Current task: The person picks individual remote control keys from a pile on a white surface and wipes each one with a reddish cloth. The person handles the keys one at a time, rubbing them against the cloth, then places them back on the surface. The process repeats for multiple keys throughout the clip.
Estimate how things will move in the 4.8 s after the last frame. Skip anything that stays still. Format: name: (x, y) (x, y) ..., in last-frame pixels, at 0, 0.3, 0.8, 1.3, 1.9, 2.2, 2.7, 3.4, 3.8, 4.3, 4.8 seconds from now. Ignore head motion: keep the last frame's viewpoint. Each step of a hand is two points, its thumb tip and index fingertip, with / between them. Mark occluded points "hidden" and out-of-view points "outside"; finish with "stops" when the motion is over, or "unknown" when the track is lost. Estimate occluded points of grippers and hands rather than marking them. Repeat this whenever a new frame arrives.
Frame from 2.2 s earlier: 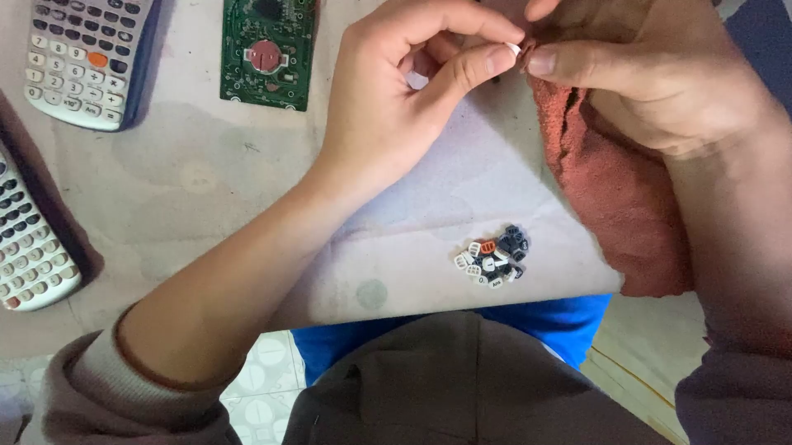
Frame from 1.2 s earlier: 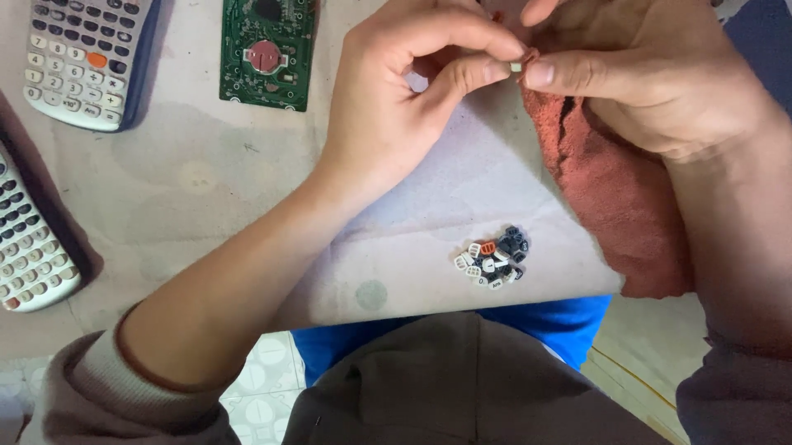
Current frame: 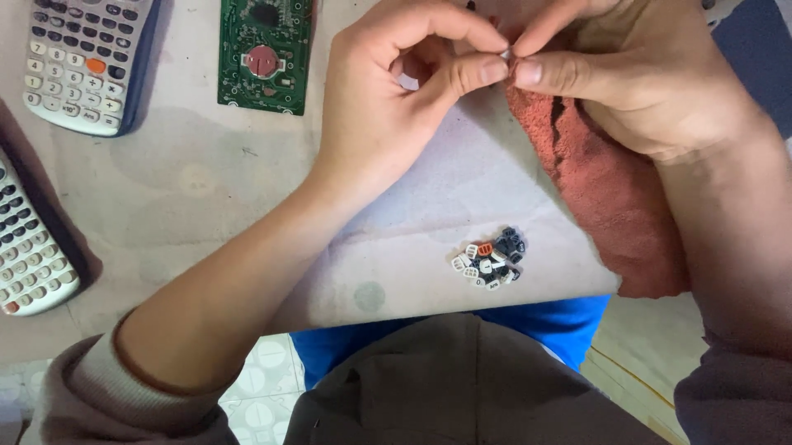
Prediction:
small white key: (505, 56) (511, 60) (507, 62) (508, 66) (526, 221) (514, 239) stops
small white 9 key: hidden hidden hidden hidden hidden hidden hidden (495, 56) (498, 74) (503, 74) (503, 61)
left hand: (514, 60)/(502, 52) (518, 71)/(509, 61) (522, 71)/(511, 57) (519, 71)/(509, 62) (531, 229)/(532, 221) (517, 223)/(545, 229) (442, 67)/(480, 41) (501, 58)/(493, 36) (510, 80)/(490, 53) (503, 75)/(488, 48) (501, 60)/(487, 41)
right hand: (518, 75)/(511, 57) (519, 74)/(518, 42) (525, 75)/(509, 24) (523, 73)/(509, 24) (540, 25)/(535, 29) (539, 30)/(532, 28) (536, 37)/(524, 24) (515, 66)/(504, 48) (503, 87)/(486, 49) (513, 80)/(512, 27) (523, 67)/(523, 16)

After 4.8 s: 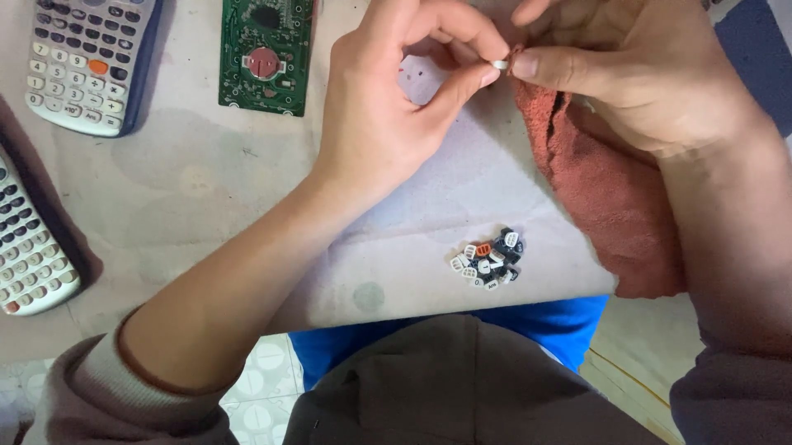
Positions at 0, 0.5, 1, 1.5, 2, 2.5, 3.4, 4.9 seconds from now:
left hand: (498, 63)/(484, 45) (508, 62)/(478, 44) (505, 70)/(480, 38) (508, 59)/(483, 44) (510, 70)/(492, 5) (500, 54)/outside (508, 65)/(479, 10) (683, 444)/outside
right hand: (520, 71)/(520, 20) (521, 74)/(510, 23) (515, 78)/(511, 35) (518, 70)/(509, 31) (510, 78)/(515, 41) (513, 77)/(511, 48) (508, 84)/(504, 35) (536, 39)/(568, 22)

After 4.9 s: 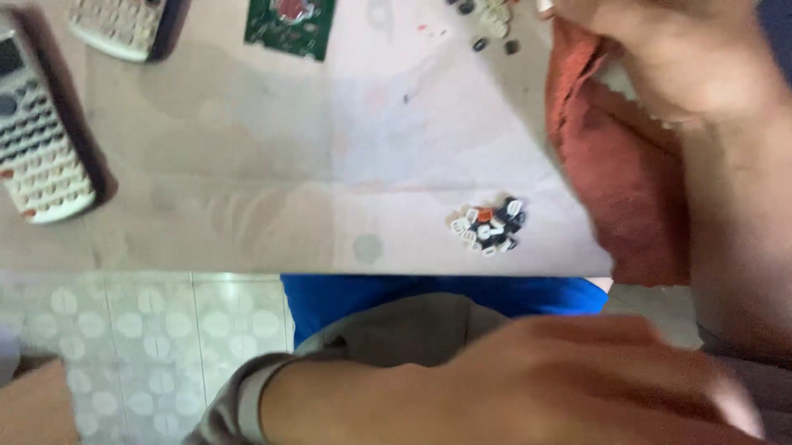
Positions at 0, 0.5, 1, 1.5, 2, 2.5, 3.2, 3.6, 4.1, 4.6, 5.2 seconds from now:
reddish cloth: (616, 155) (640, 155) (619, 161) (635, 197) (619, 155) (614, 152) (615, 156) (621, 152) (625, 153) (623, 150) (606, 149)
small white 9 key: hidden hidden hidden hidden (522, 13) (516, 25) (532, 35) outside (523, 7) outside (523, 6)
left hand: (650, 347)/(695, 396) (555, 426)/(614, 426) (562, 386)/(556, 380) (569, 147)/(595, 112) (535, 24)/(531, 5) (539, 40)/(505, 19) (540, 31)/(526, 20) outside (513, 1)/outside outside outside
right hand: outside (555, 27)/(597, 1) (548, 21)/outside (534, 15)/(557, 5) (529, 25)/outside (537, 34)/(532, 9) (534, 56)/outside (561, 11)/outside (566, 6)/outside (554, 18)/outside (540, 23)/(521, 2)

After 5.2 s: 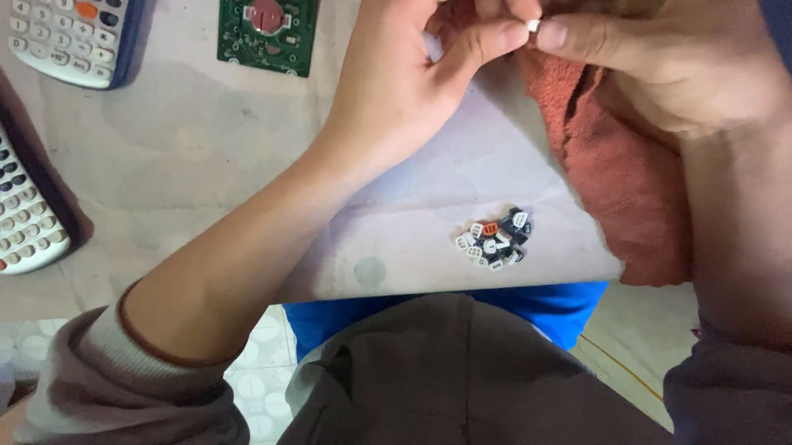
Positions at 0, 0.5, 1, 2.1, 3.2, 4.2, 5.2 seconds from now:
reddish cloth: (615, 167) (635, 171) (634, 166) (644, 169) (629, 167) stops
small white 9 key: (532, 25) (542, 26) (547, 16) (548, 34) (539, 34) (547, 35) (543, 23)
left hand: (525, 18)/(529, 15) (540, 22)/(543, 22) (543, 26)/(545, 10) (557, 28)/(560, 18) (550, 25)/(551, 18) (553, 23)/(554, 20) (545, 23)/(548, 9)
right hand: (545, 36)/(523, 12) (548, 47)/(509, 12) (553, 35)/(521, 3) (556, 50)/outside (553, 46)/(545, 4) (554, 54)/outside (559, 37)/outside

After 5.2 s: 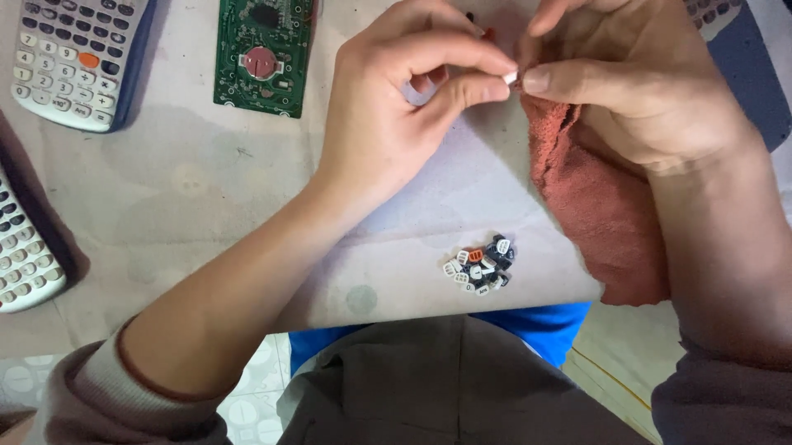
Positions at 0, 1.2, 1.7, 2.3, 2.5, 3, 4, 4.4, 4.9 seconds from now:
small white 9 key: (510, 78) (512, 70) (510, 75) (506, 76) (505, 76) (510, 80) (505, 79) (533, 188) (520, 94)
left hand: (512, 77)/(513, 67) (515, 75)/(515, 57) (516, 80)/(510, 68) (508, 70)/(516, 51) (511, 70)/(509, 60) (516, 85)/(504, 78) (517, 91)/(509, 70) (535, 193)/(544, 190) (519, 101)/(520, 97)
right hand: (527, 85)/(532, 38) (516, 93)/(524, 28) (509, 93)/(520, 39) (520, 92)/(522, 36) (516, 88)/(523, 33) (521, 82)/(525, 34) (521, 81)/(521, 38) (558, 20)/(570, 19) (540, 52)/(535, 38)

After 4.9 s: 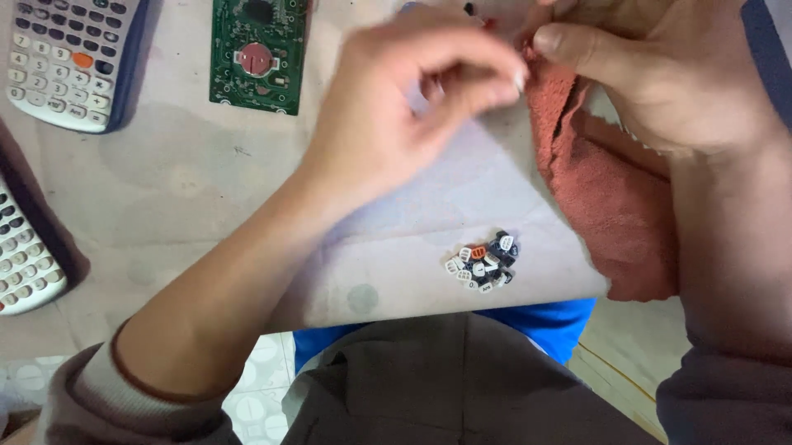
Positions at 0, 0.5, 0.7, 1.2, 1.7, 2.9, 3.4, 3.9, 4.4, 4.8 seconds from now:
small white 9 key: (519, 82) (496, 54) (494, 58) (503, 66) (521, 183) (477, 232) stops
small black key: hidden hidden hidden hidden hidden hidden (488, 60) (502, 74) (506, 86) (512, 88)
left hand: (519, 90)/(519, 86) (499, 56)/(500, 51) (497, 59)/(496, 47) (511, 76)/(510, 58) (525, 187)/(527, 180) (479, 68)/(482, 20) (496, 69)/outside (505, 69)/(497, 5) (512, 79)/(507, 12) (507, 81)/(510, 18)
right hand: (541, 39)/(535, 25) (502, 76)/(512, 15) (496, 83)/(515, 15) (510, 82)/(522, 28) (555, 23)/(563, 22) (527, 51)/(525, 18) (506, 80)/(515, 25) (509, 85)/(502, 21) (512, 97)/(507, 25) (505, 111)/(503, 30)

